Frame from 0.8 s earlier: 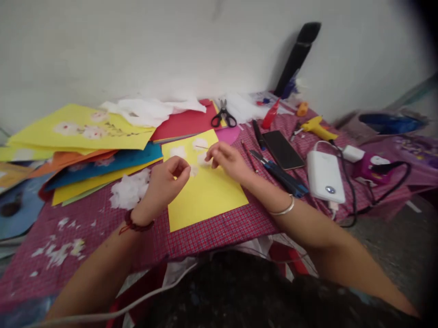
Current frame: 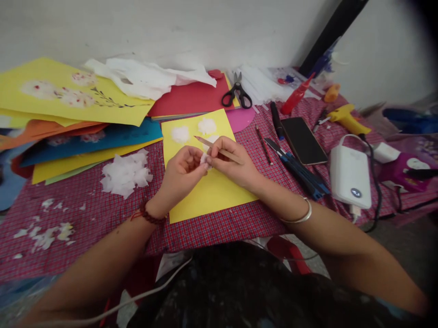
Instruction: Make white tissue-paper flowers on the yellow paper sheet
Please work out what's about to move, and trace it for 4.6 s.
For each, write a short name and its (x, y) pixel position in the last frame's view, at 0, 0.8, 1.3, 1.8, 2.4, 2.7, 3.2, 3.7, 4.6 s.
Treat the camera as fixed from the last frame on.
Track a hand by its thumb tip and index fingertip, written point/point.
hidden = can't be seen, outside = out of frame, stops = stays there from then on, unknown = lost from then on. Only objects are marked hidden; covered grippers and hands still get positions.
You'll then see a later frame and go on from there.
pointed wooden stick: (218, 149) (246, 127) (243, 128) (246, 132) (233, 141) (219, 150) (219, 151) (224, 147) (240, 133)
small white tissue piece: (205, 159) (219, 194) (219, 198) (212, 188) (210, 173) (204, 172) (204, 170) (202, 168) (211, 183)
left hand: (210, 164)/(204, 160) (218, 192)/(222, 183) (214, 197)/(220, 200) (212, 188)/(216, 189) (210, 175)/(209, 167) (210, 172)/(203, 175) (210, 176)/(207, 177) (206, 171)/(201, 170) (213, 184)/(214, 184)
right hand: (203, 160)/(215, 157) (240, 124)/(236, 125) (237, 126)/(236, 130) (235, 128)/(235, 130) (220, 142)/(218, 146) (205, 170)/(213, 165) (207, 168)/(213, 169) (211, 161)/(214, 160) (231, 139)/(228, 140)

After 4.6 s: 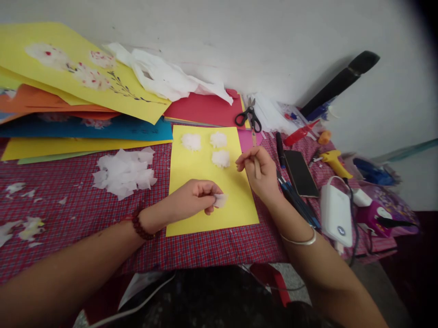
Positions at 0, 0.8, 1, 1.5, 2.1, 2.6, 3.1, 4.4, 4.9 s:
pointed wooden stick: (256, 157) (254, 157) (248, 156) (253, 156) (253, 156) (257, 155) (259, 156) (248, 146) (252, 144)
small white tissue piece: (220, 200) (171, 170) (159, 163) (130, 145) hidden hidden hidden hidden hidden
left hand: (222, 201)/(222, 201) (164, 160)/(156, 158) (106, 133)/(76, 122) (131, 142)/(125, 149) (136, 150)/(133, 143) (73, 103)/(104, 133) (40, 218)/(46, 222) (137, 179)/(146, 178) (137, 174)/(137, 177)
right hand: (246, 160)/(243, 160) (243, 158)/(243, 156) (242, 159)/(239, 156) (246, 159)/(243, 155) (245, 158)/(244, 156) (245, 156)/(245, 156) (258, 156)/(254, 154) (236, 145)/(237, 146) (237, 146)/(238, 147)

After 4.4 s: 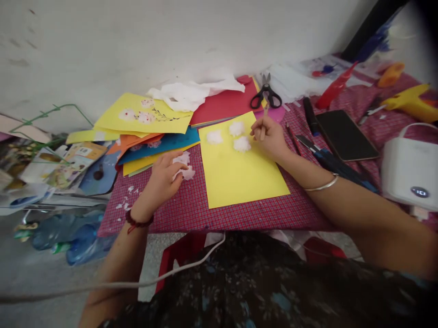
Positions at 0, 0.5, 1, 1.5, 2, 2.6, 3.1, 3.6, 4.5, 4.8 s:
pointed wooden stick: (264, 125) (269, 121) (265, 125) (260, 128) (261, 127) (261, 128) (263, 128) (262, 128) (245, 147) (243, 149)
small white tissue piece: hidden hidden hidden hidden hidden hidden hidden (178, 169) (231, 161) (230, 163)
left hand: (182, 171)/(188, 170) (182, 169)/(183, 170) (166, 166)/(167, 163) (180, 182)/(170, 156) (192, 162)/(191, 156) (166, 170)/(164, 174) (166, 172)/(168, 172) (179, 170)/(175, 163) (160, 166)/(153, 165) (130, 179)/(138, 189)
right hand: (253, 127)/(253, 128) (254, 128)/(256, 128) (250, 130)/(253, 132) (248, 133)/(250, 135) (249, 133)/(250, 135) (250, 135)/(251, 136) (252, 134)/(252, 135) (251, 134)/(252, 135) (232, 161)/(238, 157) (231, 162)/(237, 158)

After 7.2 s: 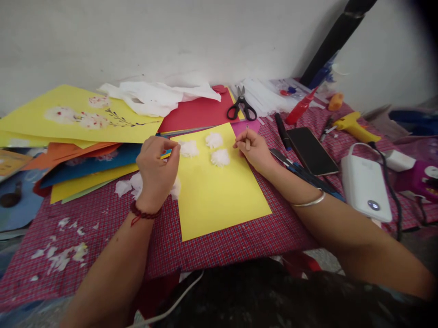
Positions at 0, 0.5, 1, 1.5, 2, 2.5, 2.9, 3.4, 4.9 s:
pointed wooden stick: (248, 139) (247, 139) (245, 139) (245, 139) (246, 140) (245, 139) (245, 141) (249, 133) (218, 164)
small white tissue piece: (179, 146) (203, 168) (201, 186) (196, 183) (172, 166) (181, 167) (184, 169) (188, 172) (199, 175)
left hand: (176, 147)/(177, 151) (202, 161)/(195, 164) (202, 179)/(196, 182) (196, 175)/(193, 177) (171, 160)/(164, 164) (182, 166)/(176, 165) (184, 169)/(178, 168) (187, 172)/(181, 168) (202, 179)/(203, 173)
right hand: (237, 144)/(237, 141) (236, 145)/(237, 142) (234, 144)/(236, 141) (233, 144)/(236, 141) (235, 145)/(235, 142) (235, 145)/(235, 142) (235, 145)/(235, 142) (232, 141)/(237, 139) (198, 179)/(209, 172)

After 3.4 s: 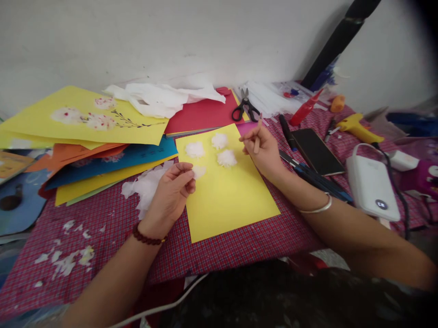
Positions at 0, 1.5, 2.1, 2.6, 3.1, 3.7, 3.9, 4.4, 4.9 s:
pointed wooden stick: (258, 134) (229, 164) (233, 163) (232, 162) (230, 163) (233, 161) (231, 166) (232, 170) (233, 169)
small white tissue piece: (198, 172) (209, 176) (214, 175) (213, 173) (211, 180) (213, 176) (212, 183) (207, 185) (211, 184)
left hand: (197, 172)/(191, 168) (212, 179)/(213, 174) (214, 183)/(215, 173) (208, 177)/(210, 176) (211, 184)/(208, 175) (210, 177)/(205, 174) (221, 188)/(211, 189) (217, 187)/(207, 193) (220, 188)/(209, 195)
right hand: (241, 142)/(246, 140) (209, 180)/(220, 172) (214, 174)/(222, 169) (213, 173)/(222, 168) (211, 179)/(220, 173) (215, 176)/(224, 171) (213, 185)/(220, 178) (217, 194)/(215, 189) (219, 189)/(218, 188)

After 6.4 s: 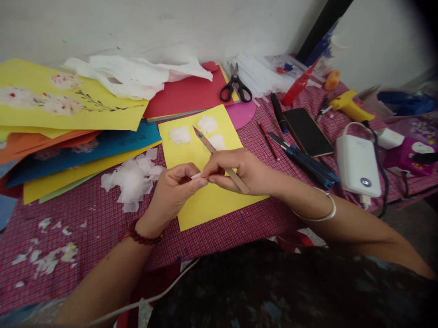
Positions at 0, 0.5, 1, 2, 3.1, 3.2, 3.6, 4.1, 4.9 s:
pointed wooden stick: (221, 159) (220, 160) (264, 113) (219, 156) (243, 123) (244, 123) (243, 123) (242, 123) (218, 113)
small white tissue piece: (197, 176) (202, 179) (184, 165) (200, 174) (152, 144) (160, 145) (171, 155) (187, 141) (186, 144)
left hand: (208, 180)/(198, 185) (210, 181)/(200, 187) (191, 169)/(181, 175) (209, 180)/(200, 165) (153, 143)/(144, 151) (159, 146)/(150, 153) (171, 156)/(170, 164) (184, 144)/(185, 146) (180, 147)/(181, 150)
right hand: (208, 180)/(205, 182) (212, 178)/(214, 183) (250, 108)/(257, 130) (203, 171)/(212, 174) (245, 111)/(238, 120) (243, 107)/(238, 120) (243, 106)/(236, 120) (239, 111)/(235, 121) (209, 111)/(206, 114)

